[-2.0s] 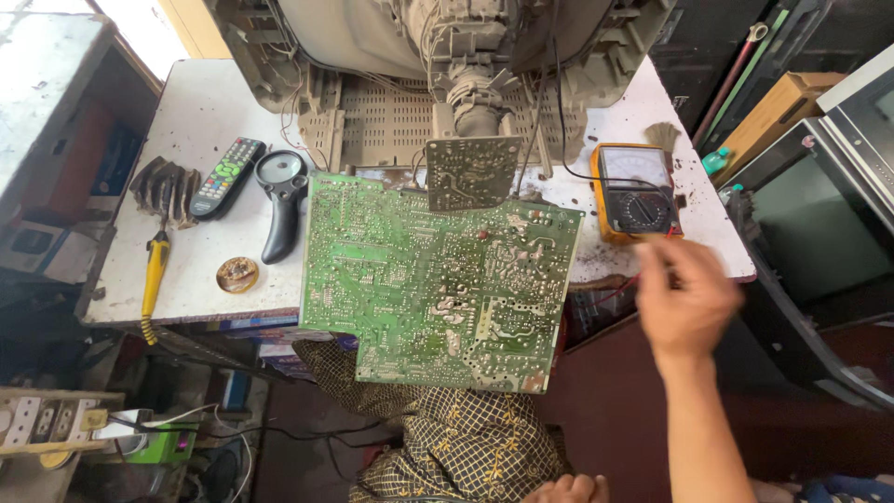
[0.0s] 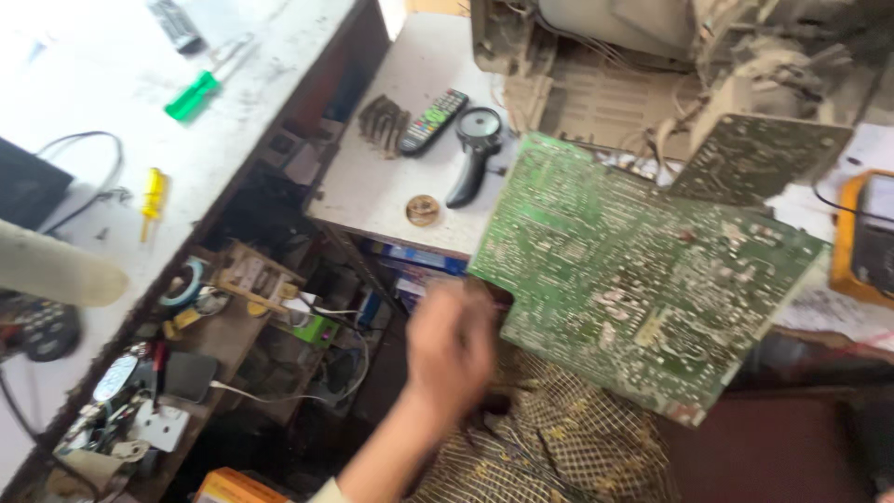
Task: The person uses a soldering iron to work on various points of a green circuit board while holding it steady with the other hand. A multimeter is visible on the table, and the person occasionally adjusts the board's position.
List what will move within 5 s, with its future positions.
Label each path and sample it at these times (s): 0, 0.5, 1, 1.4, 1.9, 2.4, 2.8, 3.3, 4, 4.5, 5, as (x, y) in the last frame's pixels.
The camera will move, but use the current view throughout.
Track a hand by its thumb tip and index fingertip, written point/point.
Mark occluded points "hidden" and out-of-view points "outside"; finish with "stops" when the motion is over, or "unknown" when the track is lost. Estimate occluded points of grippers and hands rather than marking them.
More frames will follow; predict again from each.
yellow-handled soldering iron: hidden outside (876, 373) (850, 373) (834, 374) (830, 370) (829, 371) (831, 369) outside outside outside
left hand: (479, 311)/(480, 312) (492, 190)/(465, 164) (477, 246)/(490, 218) (483, 214)/(507, 196) (488, 212)/(510, 196) (492, 212)/(510, 189) (494, 211)/(511, 184) stops

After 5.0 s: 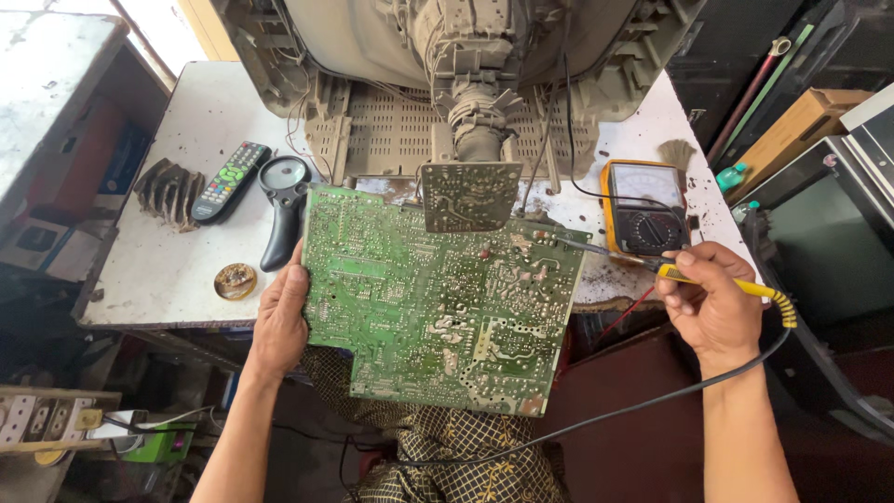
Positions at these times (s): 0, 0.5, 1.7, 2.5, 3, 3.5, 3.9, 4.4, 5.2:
yellow-handled soldering iron: (669, 272) (667, 273) (643, 307) (668, 332) (645, 352) (671, 365) (635, 337) (626, 336) (627, 336)
left hand: (298, 269)/(316, 236) (298, 269)/(316, 237) (297, 269)/(316, 236) (295, 270)/(316, 239) (295, 270)/(315, 240) (297, 268)/(329, 261) stops
right hand: (688, 258)/(679, 262) (686, 260)/(678, 263) (663, 299)/(657, 305) (691, 327)/(680, 343) (667, 357)/(653, 357) (697, 368)/(677, 356) (635, 346)/(642, 330) (625, 343)/(638, 328) (628, 345)/(635, 331)

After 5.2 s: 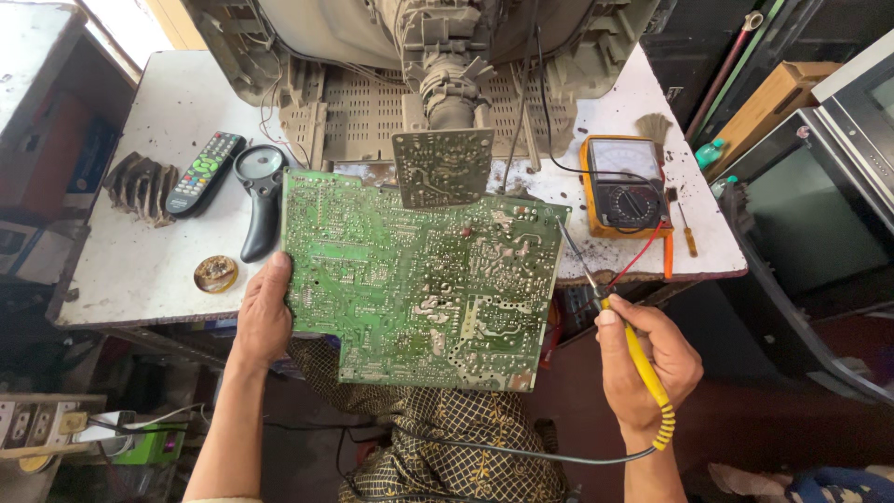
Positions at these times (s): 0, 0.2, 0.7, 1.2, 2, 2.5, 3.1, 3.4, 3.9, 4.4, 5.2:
yellow-handled soldering iron: (608, 305) (608, 305) (622, 304) (618, 302) (623, 305) (630, 315) (517, 336) (245, 272) (207, 274) (617, 341) (622, 321)
large green circuit board: (420, 281) (420, 281) (420, 282) (420, 282) (420, 283) (418, 281) (459, 271) (415, 265) (431, 269) (423, 288) (423, 289)
left hand: (276, 257)/(312, 245) (276, 257)/(311, 246) (276, 258)/(312, 246) (276, 258)/(311, 246) (276, 259)/(312, 248) (275, 258)/(309, 249) (305, 268)/(307, 229) (292, 254)/(315, 250) (298, 274)/(309, 257) (290, 265)/(317, 255) (284, 269)/(308, 247)
right hand: (609, 313)/(616, 300) (611, 314)/(619, 297) (640, 305)/(638, 294) (624, 312)/(626, 300) (644, 304)/(628, 301) (651, 316)/(637, 321) (530, 330)/(522, 311) (213, 281)/(225, 269) (156, 274)/(182, 263) (639, 324)/(620, 349) (631, 329)/(635, 312)

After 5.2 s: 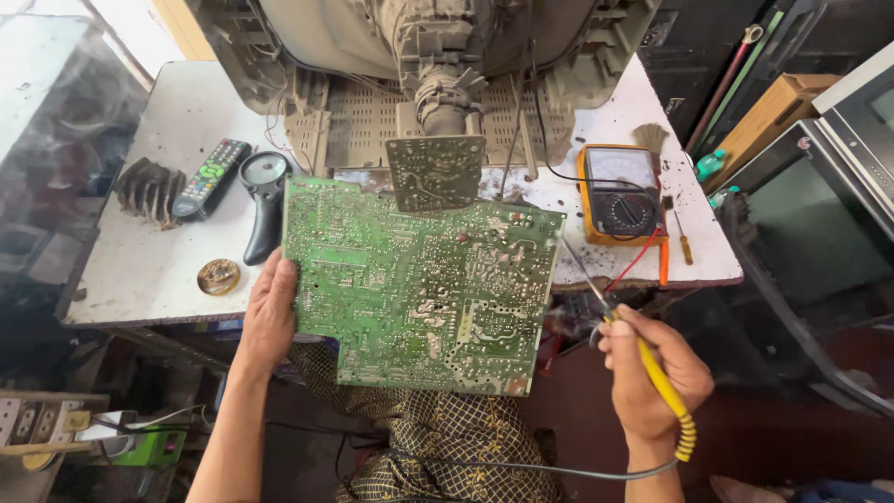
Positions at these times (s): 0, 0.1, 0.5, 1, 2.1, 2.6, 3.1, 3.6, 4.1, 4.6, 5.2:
yellow-handled soldering iron: (613, 320) (610, 311) (602, 308) (596, 308) (614, 311) (616, 313) (611, 311) (608, 306) (628, 328) (642, 331) (595, 309)
right hand: (622, 328)/(626, 311) (616, 322)/(620, 305) (606, 316)/(614, 298) (599, 314)/(607, 299) (634, 310)/(627, 299) (638, 312)/(625, 302) (630, 312)/(624, 301) (629, 302)/(615, 308) (651, 330)/(636, 331) (662, 332)/(656, 323) (598, 315)/(606, 299)

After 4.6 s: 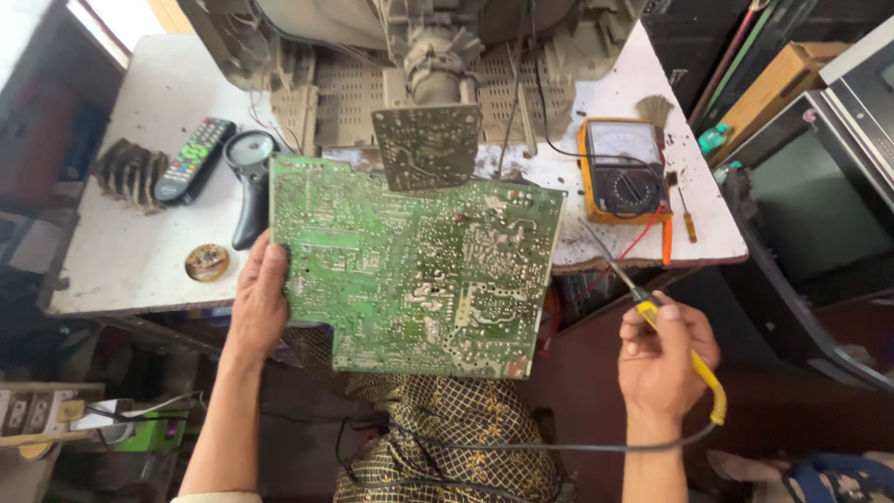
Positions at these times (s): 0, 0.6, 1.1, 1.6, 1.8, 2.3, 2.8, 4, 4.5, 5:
yellow-handled soldering iron: (647, 310) (600, 289) (589, 292) (581, 299) (582, 301) (628, 305) (643, 308) (591, 292) stops
right hand: (668, 312)/(661, 302) (603, 296)/(612, 280) (588, 297)/(599, 280) (574, 297)/(582, 280) (574, 299)/(584, 286) (649, 304)/(633, 303) (663, 312)/(658, 299) (594, 297)/(605, 281) (597, 296)/(608, 282) (586, 296)/(596, 280)

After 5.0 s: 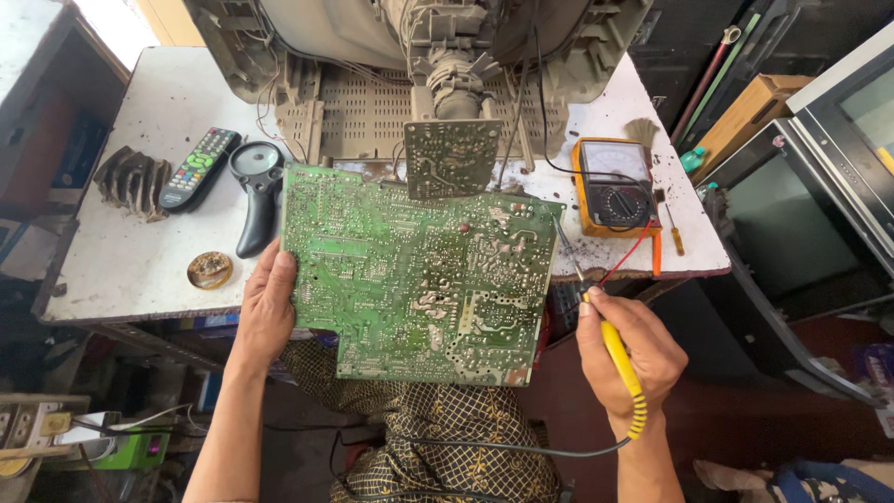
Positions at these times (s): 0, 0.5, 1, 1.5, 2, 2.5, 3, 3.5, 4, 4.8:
yellow-handled soldering iron: (591, 300) (576, 309) (637, 319) (640, 312) (630, 292) (628, 291) (630, 290) (625, 286) stops
right hand: (588, 302)/(599, 287) (568, 305)/(574, 289) (656, 318)/(646, 318) (654, 308)/(650, 310) (627, 284)/(628, 281) (626, 282)/(627, 281) (628, 281)/(628, 280) (622, 278)/(623, 277) (616, 268)/(616, 266) (628, 271)/(626, 272)

